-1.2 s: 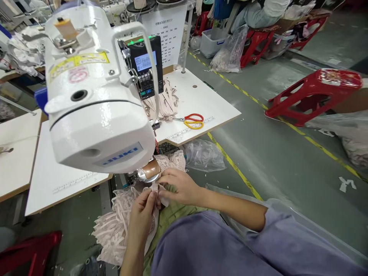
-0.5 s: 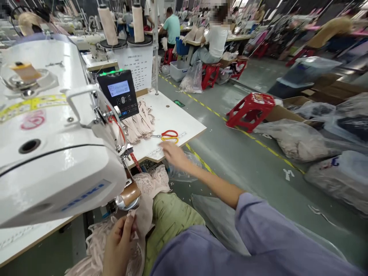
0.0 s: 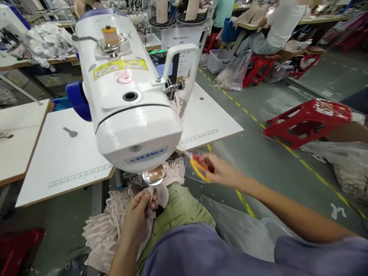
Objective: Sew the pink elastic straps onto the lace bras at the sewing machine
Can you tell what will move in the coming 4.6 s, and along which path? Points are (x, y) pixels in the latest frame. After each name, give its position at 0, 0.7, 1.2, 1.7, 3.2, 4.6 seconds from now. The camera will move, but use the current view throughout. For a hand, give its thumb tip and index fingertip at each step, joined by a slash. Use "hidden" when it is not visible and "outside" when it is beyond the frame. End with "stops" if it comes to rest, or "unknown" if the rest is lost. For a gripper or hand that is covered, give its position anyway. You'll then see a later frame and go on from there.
red and yellow scissors: (197, 164) (175, 200) (179, 204) (175, 202) (190, 120) (190, 120)
pink lace bra: (160, 197) (160, 199) (156, 200) (154, 202) (164, 185) (164, 173)
left hand: (151, 190)/(156, 192) (153, 192)/(156, 201) (149, 192)/(151, 201) (149, 193)/(151, 204) unknown
right hand: (203, 169)/(197, 162) (181, 208)/(174, 193) (188, 217)/(176, 198) (178, 208)/(171, 195) (164, 172)/(165, 172) unknown

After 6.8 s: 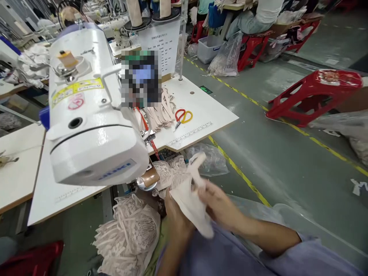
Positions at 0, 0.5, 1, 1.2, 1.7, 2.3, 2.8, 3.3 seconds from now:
pink lace bra: (191, 201) (203, 166) (173, 176) (171, 177) (171, 169) stops
pink lace bra: hidden hidden hidden hidden (134, 250) (205, 225) (190, 196) (184, 190)
pink elastic strap: hidden hidden hidden hidden hidden hidden (169, 112) (174, 132)
right hand: (203, 181)/(197, 185) (251, 126)/(248, 135) (183, 168)/(186, 156) (169, 191)/(159, 171) (154, 211)/(147, 187) (204, 233)/(225, 226) (167, 109)/(170, 108) (171, 131)/(172, 136)

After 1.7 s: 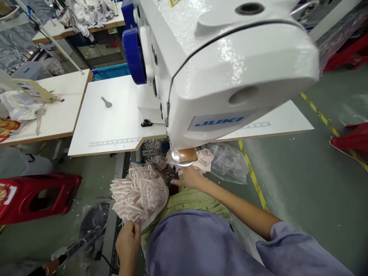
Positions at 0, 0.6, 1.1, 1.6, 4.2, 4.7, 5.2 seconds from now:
pink lace bra: (144, 204) (243, 217) (224, 185) (227, 177) (203, 170) (203, 169) (201, 168)
pink elastic strap: hidden hidden (225, 87) (239, 110) hidden (189, 140) (188, 141)
left hand: (137, 222)/(136, 235) (205, 174)/(204, 175) (216, 178)/(209, 187) (211, 172)/(219, 162) (189, 155)/(190, 151) (187, 159)/(186, 155) (185, 160)/(184, 158)
right hand: (171, 183)/(170, 160) (258, 226)/(282, 230) (226, 84)/(228, 83) (239, 106)/(231, 115) unknown

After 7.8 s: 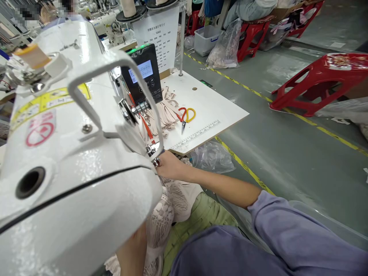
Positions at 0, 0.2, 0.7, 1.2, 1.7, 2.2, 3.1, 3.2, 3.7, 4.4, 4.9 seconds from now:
pink lace bra: (168, 205) (167, 205) (167, 211) (248, 246) (185, 228) (186, 230) (184, 259) (184, 266) (188, 259) (182, 249) (182, 241)
pink elastic strap: hidden hidden hidden (205, 152) (219, 162) (175, 217) (170, 232) (170, 234) (168, 231) (167, 232) (167, 219)
left hand: (136, 211)/(135, 202) (138, 209)/(137, 202) (145, 205)/(143, 204) (235, 242)/(232, 250) (151, 236)/(154, 236) (169, 225)/(169, 214) (169, 247)/(173, 242) (170, 248)/(175, 246) (170, 236)/(169, 244) (160, 228)/(165, 228) (163, 232)/(165, 226)
right hand: (146, 169)/(145, 166) (147, 169)/(146, 166) (153, 167)/(147, 164) (212, 159)/(211, 156) (243, 123)/(248, 127) (178, 222)/(178, 217) (183, 260)/(180, 256) (184, 262)/(180, 257) (177, 248)/(181, 246) (174, 238)/(166, 244) (169, 214)/(167, 217)

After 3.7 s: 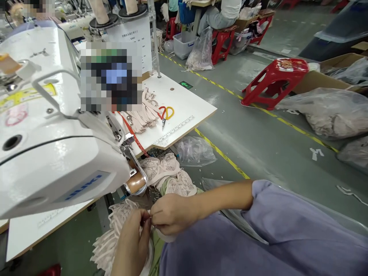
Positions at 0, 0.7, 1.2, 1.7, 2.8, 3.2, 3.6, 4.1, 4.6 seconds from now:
pink lace bra: (166, 232) (159, 224) (158, 217) (159, 216) (157, 200) (155, 200) (151, 198) (156, 190) (159, 184)
pink elastic strap: (149, 213) (147, 213) (146, 202) (151, 200) (139, 181) (139, 182) (138, 184) hidden hidden
left hand: (150, 216)/(150, 224) (142, 211)/(146, 212) (143, 213)/(145, 208) (145, 218)/(145, 212) (135, 198)/(132, 190) (133, 200)/(135, 187) (128, 200)/(137, 187) (136, 193)/(135, 182) (137, 193)/(136, 187)
right hand: (157, 226)/(161, 224) (152, 215)/(145, 221) (147, 197)/(146, 200) (148, 208)/(149, 210) (139, 185)/(148, 187) (137, 182)/(140, 182) (143, 184)/(137, 182) (143, 174)/(132, 173) (140, 172)/(135, 173)

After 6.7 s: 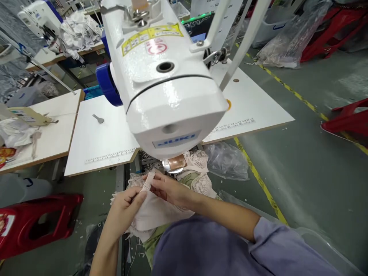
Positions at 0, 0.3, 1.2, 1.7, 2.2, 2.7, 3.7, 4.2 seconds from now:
red and yellow scissors: (228, 105) (228, 105) (228, 105) (229, 104) (231, 143) (198, 189) (189, 190) (199, 188)
pink lace bra: (158, 209) (170, 197) (185, 192) (194, 190) (189, 191) (184, 194) (180, 195) (179, 193)
pink elastic strap: (149, 180) (155, 179) (161, 177) (168, 176) (165, 177) (168, 178) (166, 177) (161, 172)
left hand: (144, 192)/(147, 197) (152, 182)/(152, 188) (163, 177)/(163, 186) (172, 179)/(171, 182) (166, 178)/(170, 184) (167, 180)/(172, 183) (168, 179)/(171, 184) (161, 178)/(164, 180)
right hand: (150, 184)/(146, 182) (159, 183)/(158, 182) (168, 181)/(166, 180) (227, 107)/(218, 105) (241, 148)/(231, 143) (202, 197)/(194, 181) (191, 200)/(183, 183) (200, 196)/(191, 182)

